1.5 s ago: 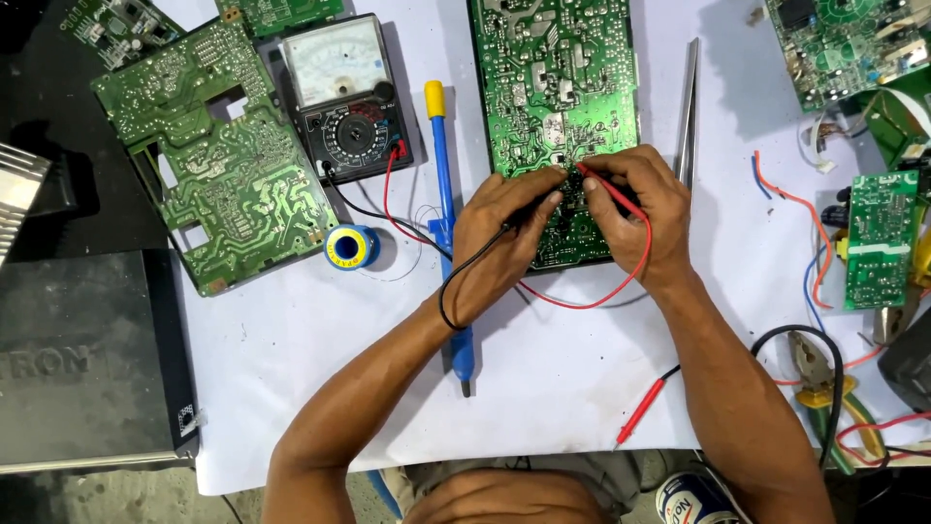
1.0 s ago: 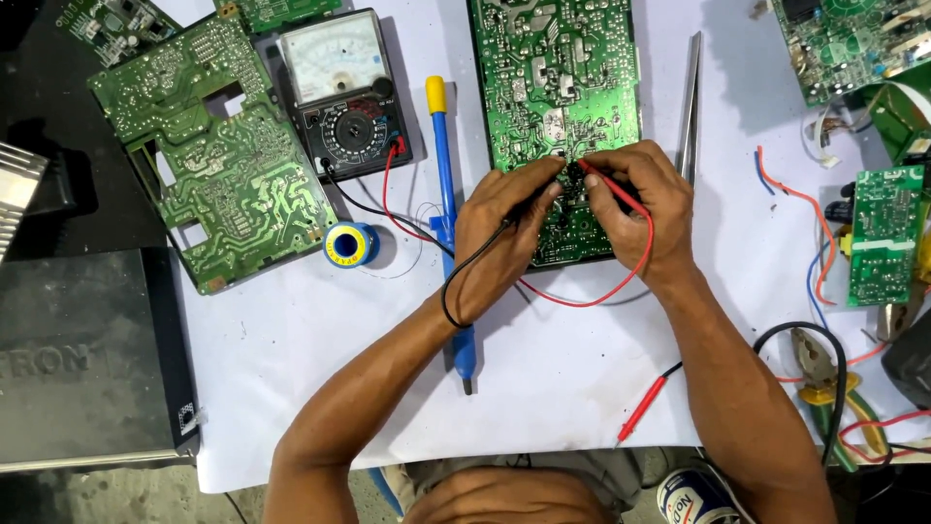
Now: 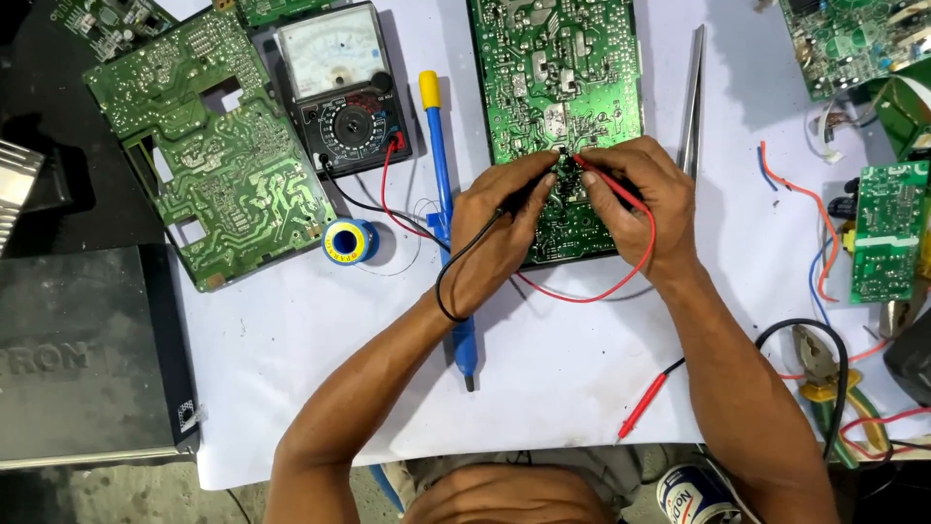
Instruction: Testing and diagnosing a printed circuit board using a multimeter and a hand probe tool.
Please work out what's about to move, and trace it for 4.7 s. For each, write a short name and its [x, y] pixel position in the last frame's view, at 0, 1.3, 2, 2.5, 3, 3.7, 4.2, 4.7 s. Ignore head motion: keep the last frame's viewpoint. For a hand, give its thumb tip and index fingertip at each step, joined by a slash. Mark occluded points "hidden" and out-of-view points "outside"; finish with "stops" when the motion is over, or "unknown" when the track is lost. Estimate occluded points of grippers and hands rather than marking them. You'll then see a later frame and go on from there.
red multimeter probe with red lead: [607, 180] [617, 187] [630, 189] stops
black multimeter probe: [524, 192] [524, 203] [528, 206] [529, 206] [531, 208] stops
left hand: [552, 176]/[560, 154] [558, 187]/[567, 169] [563, 193]/[573, 177] [564, 195]/[574, 179] [565, 196]/[576, 180] [565, 199]/[576, 185] stops
right hand: [586, 169]/[583, 150] [593, 172]/[593, 162] [604, 176]/[600, 173] [603, 179]/[599, 176] [602, 179]/[599, 178] stops

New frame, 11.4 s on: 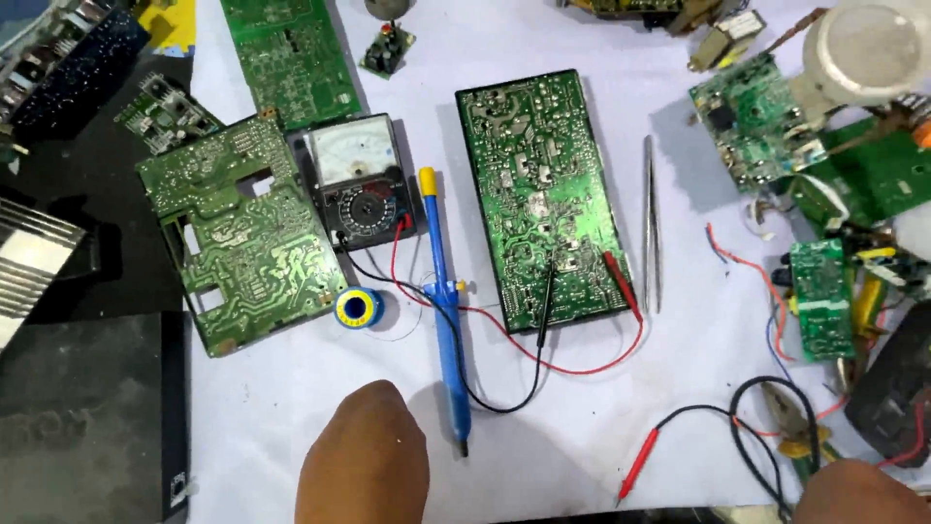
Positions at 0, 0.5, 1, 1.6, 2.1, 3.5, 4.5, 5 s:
red multimeter probe with red lead: [620, 281] [620, 281] [620, 281] [673, 261] [702, 219] [674, 257] [659, 260] [658, 256]
black multimeter probe: [547, 306] [547, 306] [547, 306] [580, 298] [581, 298] [572, 270] [556, 272] [555, 270]

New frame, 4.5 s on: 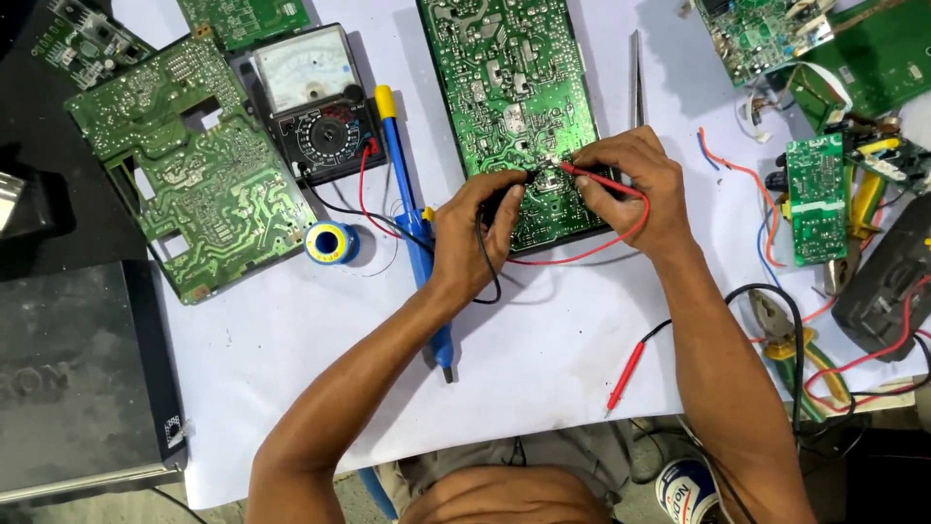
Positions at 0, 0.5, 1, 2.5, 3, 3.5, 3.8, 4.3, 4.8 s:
red multimeter probe with red lead: [598, 179] [596, 176] [589, 164] [589, 156] [587, 153] [576, 150] [573, 154] [566, 150] [554, 247]
black multimeter probe: [495, 198] [493, 196] [503, 182] [500, 177] [501, 178] [499, 175] [497, 174] [496, 176] [530, 230]
left hand: [515, 187]/[523, 174] [514, 185]/[522, 170] [521, 175]/[528, 153] [520, 169]/[525, 146] [524, 167]/[528, 142] [516, 163]/[521, 140] [515, 163]/[521, 140] [513, 162]/[520, 140] [518, 222]/[563, 194]
right hand: [577, 175]/[580, 166] [574, 169]/[577, 159] [573, 154]/[574, 146] [572, 146]/[574, 134] [567, 145]/[571, 133] [561, 147]/[562, 132] [560, 150]/[559, 135] [548, 142]/[547, 132] [630, 138]/[650, 118]

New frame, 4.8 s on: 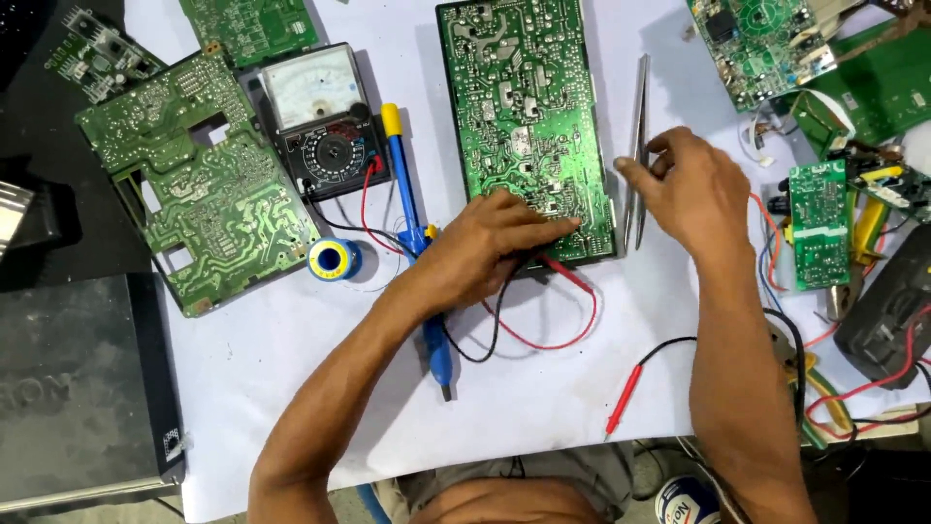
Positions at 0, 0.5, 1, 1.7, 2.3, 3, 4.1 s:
black multimeter probe: [532, 253] [566, 269] stops
long metal tweezers: [639, 153] [671, 88] [615, 165] [675, 171] [674, 172] [657, 186] [647, 181]
left hand: [521, 245]/[565, 221] [519, 191]/[446, 121] [516, 190]/[451, 127] [515, 191]/[450, 129] [516, 190]/[450, 129] [515, 190]/[447, 127] [491, 210]/[434, 150]
right hand: [634, 163]/[653, 144] [670, 123]/[681, 90] [552, 140]/[565, 130] [588, 153]/[586, 150] [594, 150]/[588, 148] [586, 153]/[581, 152] [579, 160]/[577, 157]

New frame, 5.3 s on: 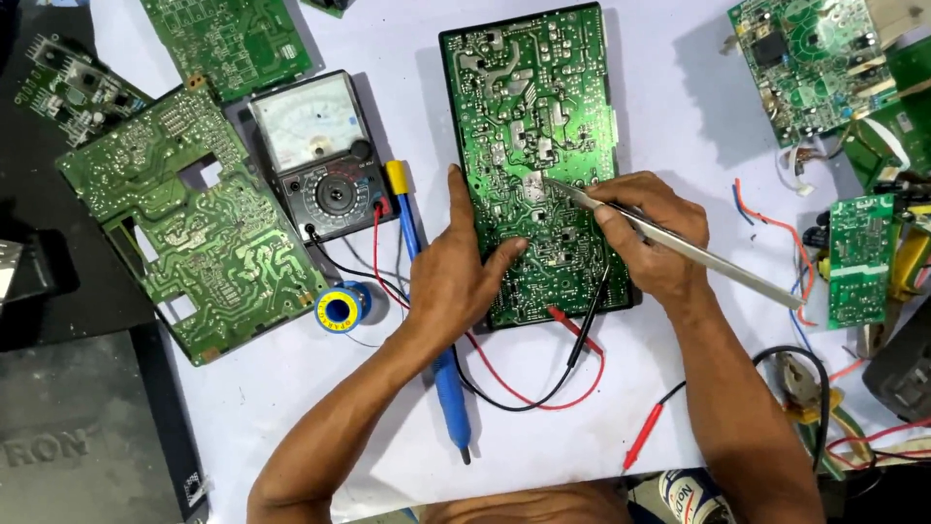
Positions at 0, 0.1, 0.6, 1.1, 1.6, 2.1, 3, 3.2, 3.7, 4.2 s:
long metal tweezers: [673, 243] [675, 242] [652, 242] [643, 254] [638, 250] [637, 255] [659, 248] [670, 247] [692, 253] [680, 246]
left hand: [524, 244]/[449, 173] [524, 244]/[448, 174] [522, 243]/[448, 175] [524, 243]/[449, 176] [523, 240]/[450, 174] [494, 224]/[466, 183] stops
right hand: [597, 209]/[597, 200] [595, 209]/[595, 198] [573, 215]/[567, 199] [568, 226]/[563, 207] [570, 220]/[566, 206] [561, 229]/[556, 213] [588, 216]/[586, 207] [592, 213]/[589, 207] [611, 204]/[609, 203] [612, 192]/[611, 188]

